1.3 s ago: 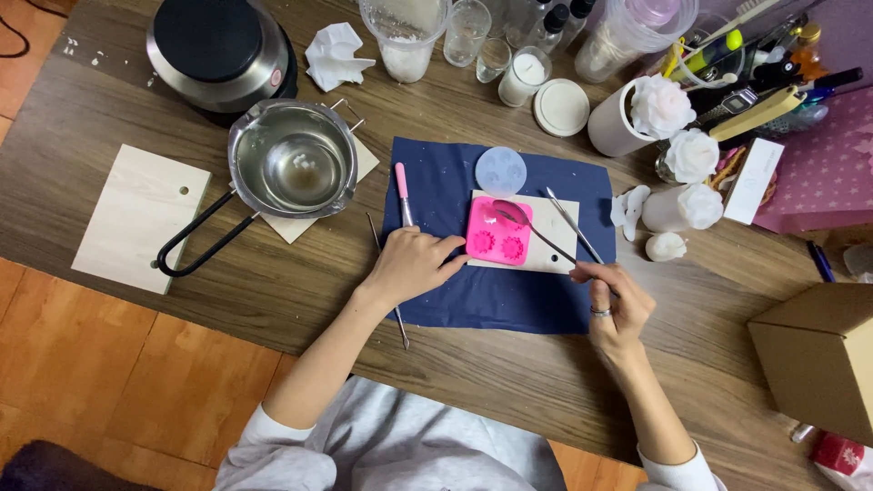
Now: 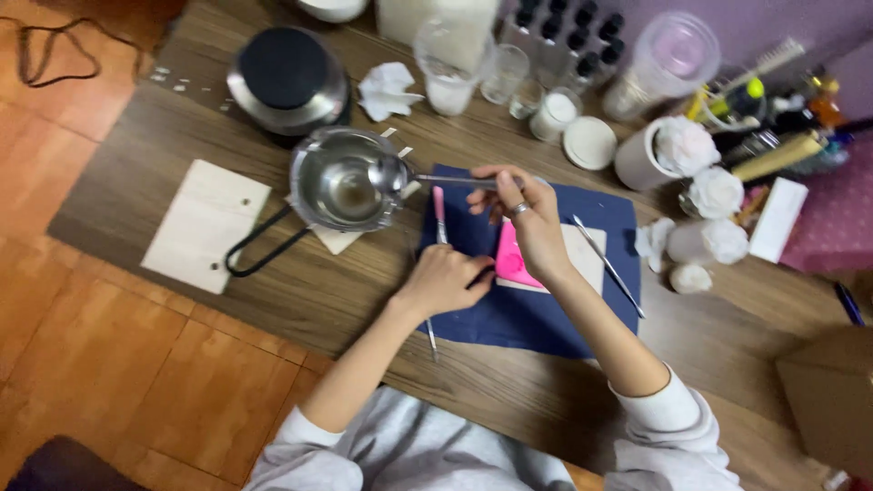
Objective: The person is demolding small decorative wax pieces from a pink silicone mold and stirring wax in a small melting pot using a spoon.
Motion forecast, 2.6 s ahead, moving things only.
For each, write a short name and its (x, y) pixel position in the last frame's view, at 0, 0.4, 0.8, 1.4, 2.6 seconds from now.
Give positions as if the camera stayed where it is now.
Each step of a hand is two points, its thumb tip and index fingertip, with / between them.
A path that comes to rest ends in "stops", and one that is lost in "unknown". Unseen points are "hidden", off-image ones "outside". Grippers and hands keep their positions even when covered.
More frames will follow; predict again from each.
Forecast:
metal spoon: (434, 179) (391, 173) (384, 183) (396, 185) (599, 258)
right hand: (504, 174)/(479, 172) (435, 162)/(417, 164) (425, 166)/(409, 171) (462, 167)/(441, 170) (664, 277)/(642, 270)

